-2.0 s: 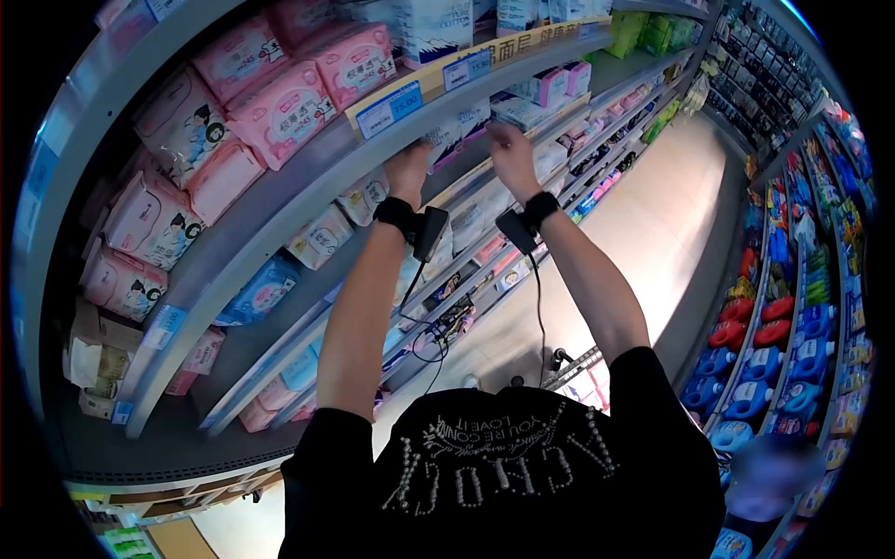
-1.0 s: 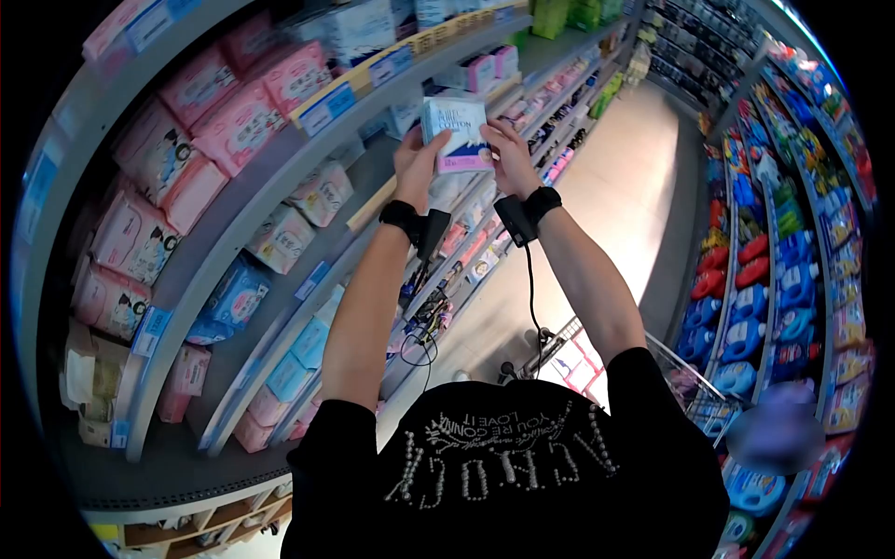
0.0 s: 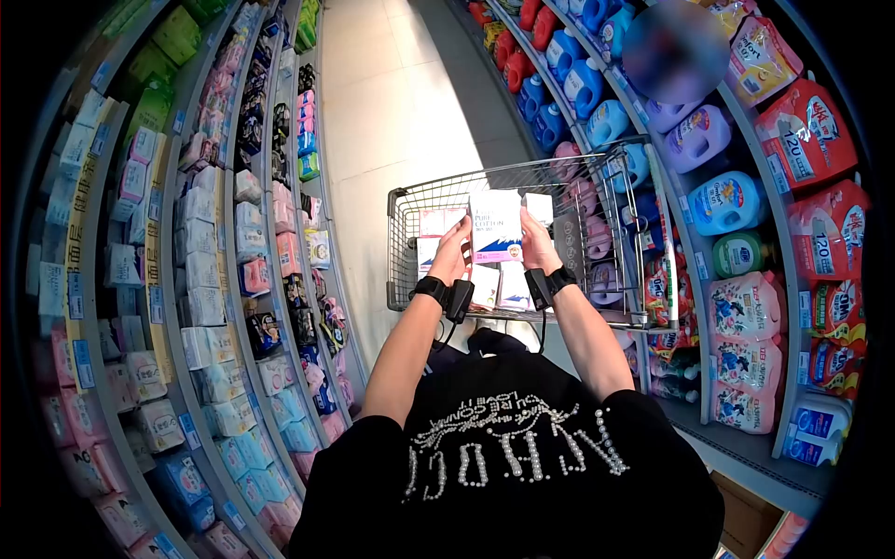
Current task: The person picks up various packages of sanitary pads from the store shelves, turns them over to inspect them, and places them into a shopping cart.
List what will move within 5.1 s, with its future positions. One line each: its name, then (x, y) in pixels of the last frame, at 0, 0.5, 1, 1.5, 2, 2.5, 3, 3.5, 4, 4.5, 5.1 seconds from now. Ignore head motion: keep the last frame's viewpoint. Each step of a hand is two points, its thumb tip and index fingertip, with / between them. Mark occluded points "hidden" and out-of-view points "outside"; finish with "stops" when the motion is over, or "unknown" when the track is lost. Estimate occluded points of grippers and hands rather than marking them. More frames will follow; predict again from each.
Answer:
white and pink Pure Cotton pad pack: (495, 226) (496, 260) (515, 250) (519, 259) stops
white and gold sanitary pad pack: hidden hidden hidden hidden hidden hidden (204, 349) (204, 349) (194, 348) (207, 347) (380, 261)
left hand: (467, 214)/(475, 216) (487, 250)/(485, 247) (510, 249)/(500, 242) (493, 260)/(489, 258) (476, 285)/(473, 279) (412, 298)/(412, 297) (259, 373)/(257, 369) (205, 383)/(199, 381) (191, 368)/(196, 364) (213, 360)/(209, 359) (371, 271)/(362, 258)
right hand: (522, 208)/(511, 203) (514, 243)/(511, 245) (528, 246)/(531, 225) (525, 257)/(523, 249) (502, 275)/(499, 274) (457, 279)/(454, 276) (288, 303)/(285, 302) (208, 342)/(193, 318) (185, 339)/(182, 332) (208, 320)/(216, 317) (405, 246)/(403, 241)

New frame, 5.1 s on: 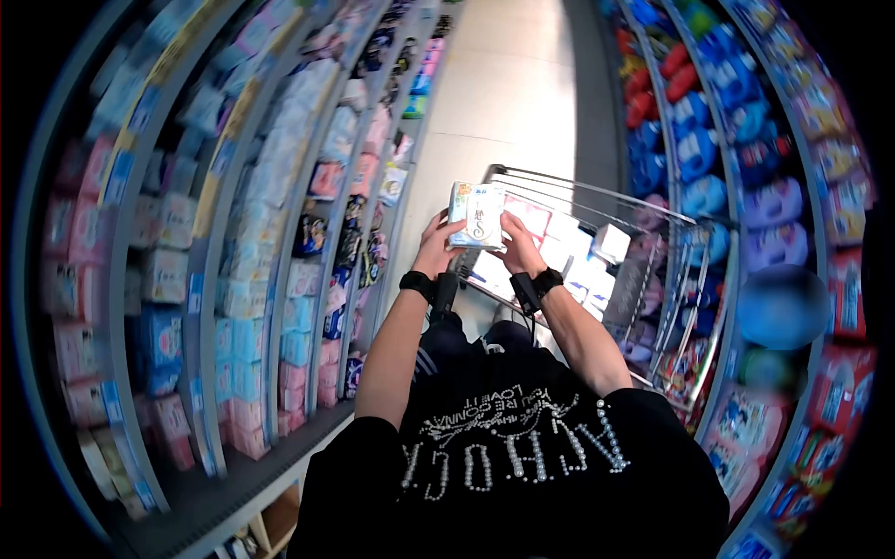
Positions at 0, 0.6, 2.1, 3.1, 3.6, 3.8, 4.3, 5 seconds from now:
white and gold sanitary pad pack: (475, 215) (570, 246) (591, 235) stops
left hand: (461, 220)/(455, 206) (556, 239)/(559, 235) (587, 235)/(581, 229) (363, 246)/(366, 243) (262, 278)/(262, 275) (244, 309)/(239, 315) (243, 316)/(236, 308) (235, 316)/(222, 318)
right hand: (504, 213)/(500, 208) (596, 252)/(590, 242) (596, 250)/(602, 250) (455, 197)/(453, 200) (281, 245)/(280, 238) (264, 281)/(256, 275) (259, 301)/(243, 284) (249, 298)/(237, 283)

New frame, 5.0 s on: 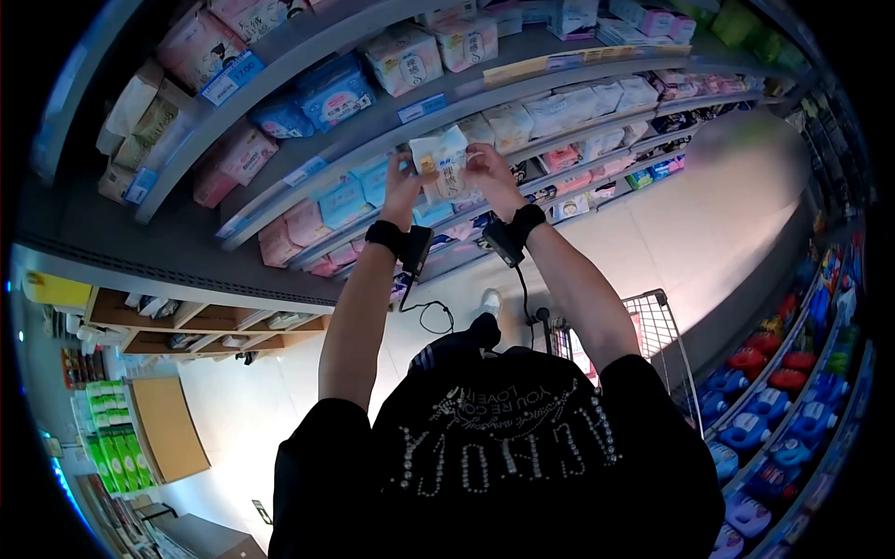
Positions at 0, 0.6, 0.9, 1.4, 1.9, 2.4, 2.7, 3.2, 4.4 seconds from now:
white and gold sanitary pad pack: (442, 165) (636, 305) (662, 380) (658, 389) (653, 389) (650, 378) stops
left hand: (435, 168)/(418, 153) (646, 293)/(637, 292) (675, 358)/(669, 364) (668, 364)/(663, 370) (663, 367)/(655, 375) (644, 364)/(635, 369) (643, 379)/(638, 374) (631, 373)/(626, 368) (456, 161)/(437, 150)
right hand: (463, 172)/(465, 149) (657, 313)/(648, 307) (673, 396)/(673, 392) (671, 407)/(670, 402) (662, 401)/(660, 396) (649, 385)/(648, 386) (632, 391)/(633, 396) (630, 394)/(628, 393) (509, 173)/(510, 162)

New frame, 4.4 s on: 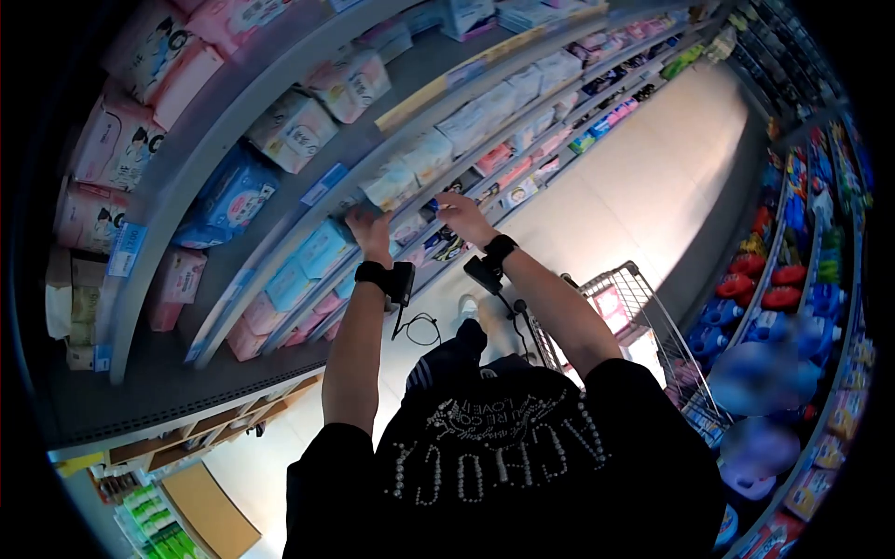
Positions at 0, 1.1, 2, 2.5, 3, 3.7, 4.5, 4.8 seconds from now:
white and gold sanitary pad pack: (389, 183) (416, 212) (676, 393) (674, 383) (650, 379) (619, 365) stops
left hand: (382, 209)/(360, 203) (409, 207)/(397, 202) (683, 377)/(682, 376) (680, 368)/(678, 367) (652, 375)/(648, 365) (619, 364)/(617, 358) (607, 364)/(606, 355) (595, 352)/(591, 347)
right hand: (438, 210)/(437, 196) (441, 214)/(446, 200) (687, 411)/(690, 396) (687, 399)/(688, 385) (665, 388)/(660, 380) (620, 372)/(623, 371) (614, 383)/(611, 386) (608, 381)/(608, 383)

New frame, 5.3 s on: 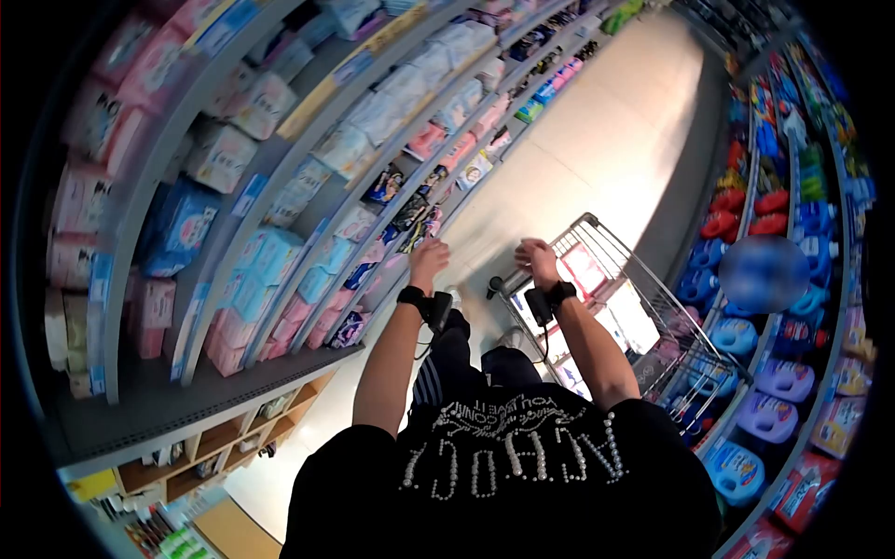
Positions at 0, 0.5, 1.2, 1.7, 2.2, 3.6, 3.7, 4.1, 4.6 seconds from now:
white and gold sanitary pad pack: (344, 151) (344, 151) (331, 155) (455, 226) (648, 308) (559, 345) (558, 346) (558, 357) (562, 359)
left hand: (441, 241)/(441, 236) (342, 178)/(321, 166) (330, 159)/(320, 154) (450, 214)/(450, 206) (648, 293)/(648, 294) (572, 341)/(572, 333) (563, 344)/(567, 336) (572, 348)/(572, 341) (561, 334)/(555, 331)
right hand: (525, 241)/(522, 237) (361, 165)/(364, 146) (344, 157)/(342, 132) (476, 226)/(485, 212) (675, 324)/(666, 306) (581, 341)/(574, 344) (586, 341)/(582, 342) (584, 352)/(580, 357) (591, 355)/(587, 360)

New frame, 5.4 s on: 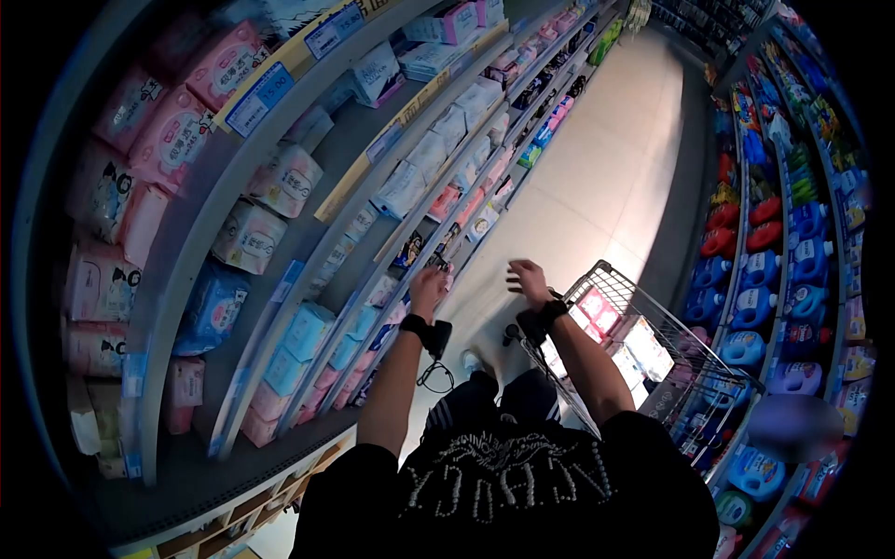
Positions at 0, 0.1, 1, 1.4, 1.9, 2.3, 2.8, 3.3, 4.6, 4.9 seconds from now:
white and blue sanitary pad pack: (399, 190) (399, 190) (418, 188) (553, 280) (613, 348) (615, 350) (608, 317) (609, 322) hidden hidden
left hand: (442, 271)/(440, 265) (423, 247)/(411, 233) (420, 197)/(397, 184) (544, 255)/(550, 260) (608, 325)/(606, 333) (610, 333)/(606, 340) (610, 312)/(603, 313) (607, 316)/(604, 311) (432, 191)/(409, 176) (432, 180)/(403, 163)
right hand: (513, 260)/(509, 259) (481, 232)/(478, 229) (441, 196)/(444, 182) (577, 285)/(560, 278) (630, 360)/(623, 351) (633, 363)/(623, 356) (616, 325)/(609, 327) (608, 328)/(601, 328) (486, 212)/(483, 208) (446, 169)/(450, 146)

